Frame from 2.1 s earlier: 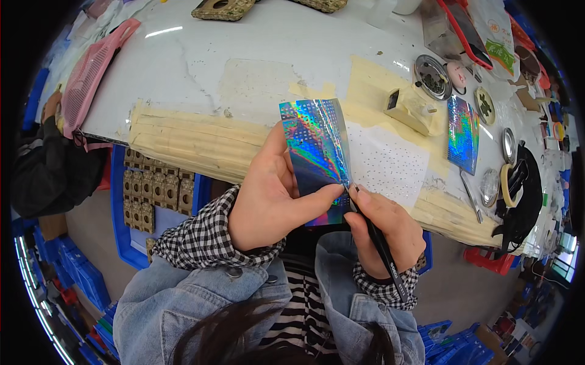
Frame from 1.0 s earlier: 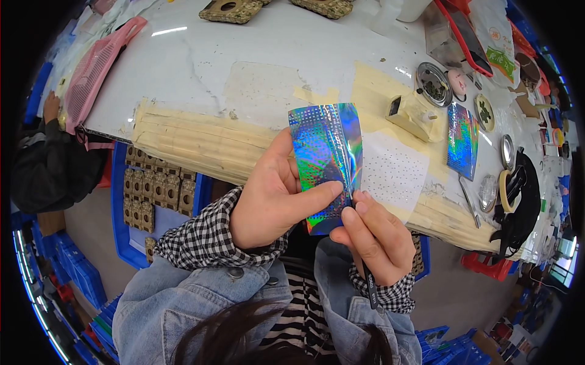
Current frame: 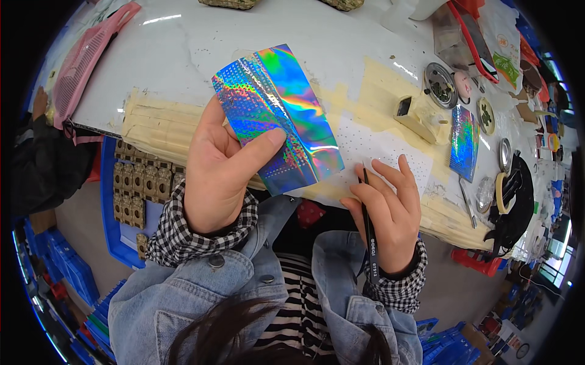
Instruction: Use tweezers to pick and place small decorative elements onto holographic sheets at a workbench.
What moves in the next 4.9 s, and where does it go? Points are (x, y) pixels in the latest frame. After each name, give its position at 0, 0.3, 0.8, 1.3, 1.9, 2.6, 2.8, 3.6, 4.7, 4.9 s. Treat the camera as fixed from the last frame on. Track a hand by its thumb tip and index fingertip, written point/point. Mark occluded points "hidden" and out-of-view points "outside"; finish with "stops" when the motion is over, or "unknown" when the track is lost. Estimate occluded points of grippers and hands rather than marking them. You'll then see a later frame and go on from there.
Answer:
holographic sticker sheet: (278, 120) (287, 121) (316, 139) (314, 142) (311, 142) (315, 144) (314, 144) (316, 146) (296, 123) (324, 138)
black tweezers: (370, 231) (396, 227) (377, 237) (379, 236) (376, 237) (360, 245) (360, 246) (366, 247) (395, 246) (390, 253)
left hand: (274, 132)/(264, 83) (291, 142)/(276, 87) (328, 174)/(313, 104) (332, 174)/(319, 107) (329, 175)/(316, 109) (333, 175)/(322, 114) (333, 175)/(323, 109) (333, 177)/(323, 116) (307, 151)/(294, 96) (325, 165)/(318, 108)
right hand: (346, 198)/(360, 187) (360, 204)/(378, 182) (334, 220)/(358, 186) (337, 216)/(364, 181) (336, 212)/(360, 180) (329, 216)/(340, 192) (328, 217)/(339, 193) (331, 218)/(342, 196) (361, 216)/(380, 194) (345, 234)/(377, 204)

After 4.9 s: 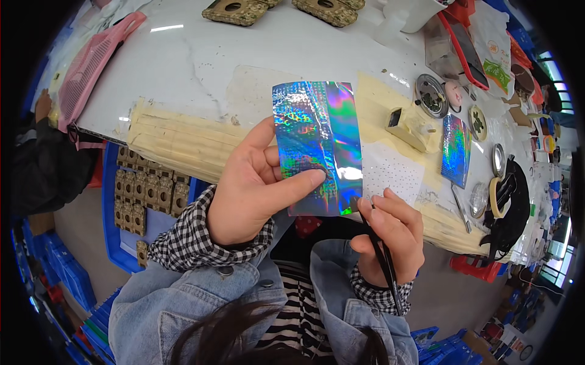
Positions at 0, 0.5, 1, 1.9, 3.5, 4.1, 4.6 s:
holographic sticker sheet: (318, 149) (318, 153) (316, 154) (315, 155) (313, 155) (316, 153) (286, 128)
black tweezers: (381, 255) (371, 246) (372, 246) (364, 249) (358, 251) (369, 252) (368, 233)
left hand: (320, 174)/(313, 122) (325, 186)/(316, 124) (326, 186)/(317, 124) (324, 186)/(313, 126) (324, 185)/(316, 130) (321, 184)/(315, 124) (294, 155)/(278, 108)
right hand: (339, 238)/(368, 209) (332, 225)/(353, 198) (332, 222)/(352, 195) (328, 221)/(347, 198) (323, 228)/(333, 204) (330, 234)/(345, 207) (346, 202)/(355, 184)

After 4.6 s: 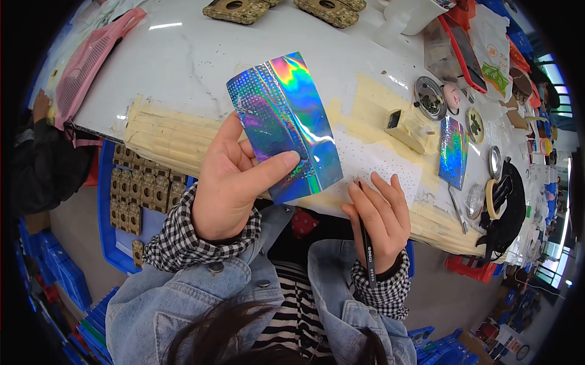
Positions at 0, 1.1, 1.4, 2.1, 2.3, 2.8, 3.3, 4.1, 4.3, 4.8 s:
holographic sticker sheet: (286, 128) (311, 151) (310, 151) (308, 152) (308, 151) (306, 152) (304, 152) (306, 151) (308, 151) (312, 149)
black tweezers: (367, 234) (366, 249) (365, 249) (362, 248) (361, 246) (362, 247) (363, 248) (361, 247) (359, 248) (366, 247)
left hand: (294, 155)/(278, 107) (320, 181)/(309, 126) (320, 182)/(308, 125) (320, 183)/(308, 126) (320, 182)/(309, 127) (321, 183)/(311, 130) (321, 183)/(311, 133) (322, 183)/(312, 131) (322, 182)/(315, 131) (324, 179)/(318, 130)
right hand: (345, 203)/(354, 185) (326, 223)/(349, 197) unknown

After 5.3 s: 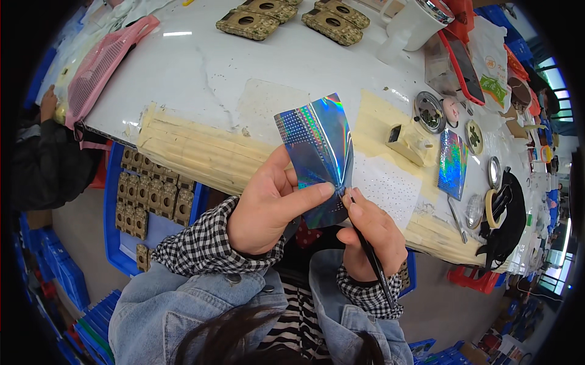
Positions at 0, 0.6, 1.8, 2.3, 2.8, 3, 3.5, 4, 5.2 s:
holographic sticker sheet: (318, 161) (321, 161) (317, 161) (317, 160) (317, 160) (317, 160) (317, 160) (316, 163) (304, 147)
black tweezers: (369, 251) (363, 253) (357, 254) (357, 255) (358, 254) (359, 254) (359, 254) (363, 256) (398, 245)
right hand: (330, 230)/(350, 203) (326, 231)/(346, 208) (323, 233)/(333, 212) (322, 233)/(332, 211) unknown

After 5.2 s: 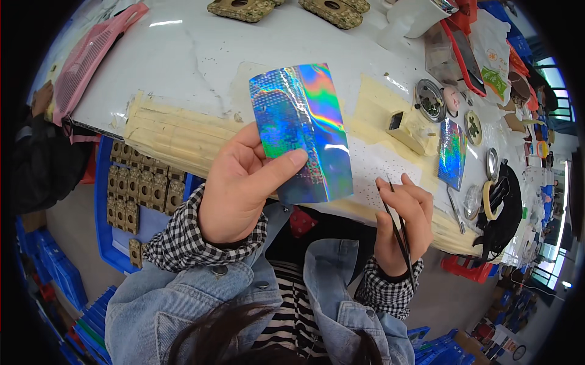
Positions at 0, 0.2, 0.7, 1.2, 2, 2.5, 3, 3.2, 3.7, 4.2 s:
holographic sticker sheet: (303, 133) (319, 143) stops
black tweezers: (400, 237) (396, 255) (367, 246) (362, 246) (356, 249) (354, 252) (357, 254) stops
left hand: (299, 154)/(302, 119) (316, 164)/(324, 134) (326, 175)/(327, 133) (323, 176)/(313, 131) (325, 176)/(314, 137) (320, 177)/(315, 131) (325, 176)/(314, 137) (325, 174)/(314, 134) stops
right hand: (369, 208)/(383, 192) (360, 230)/(377, 212) (335, 219)/(348, 200) (331, 220)/(342, 201) (324, 224)/(337, 197) (321, 225)/(330, 201) (322, 229)/(330, 203) unknown

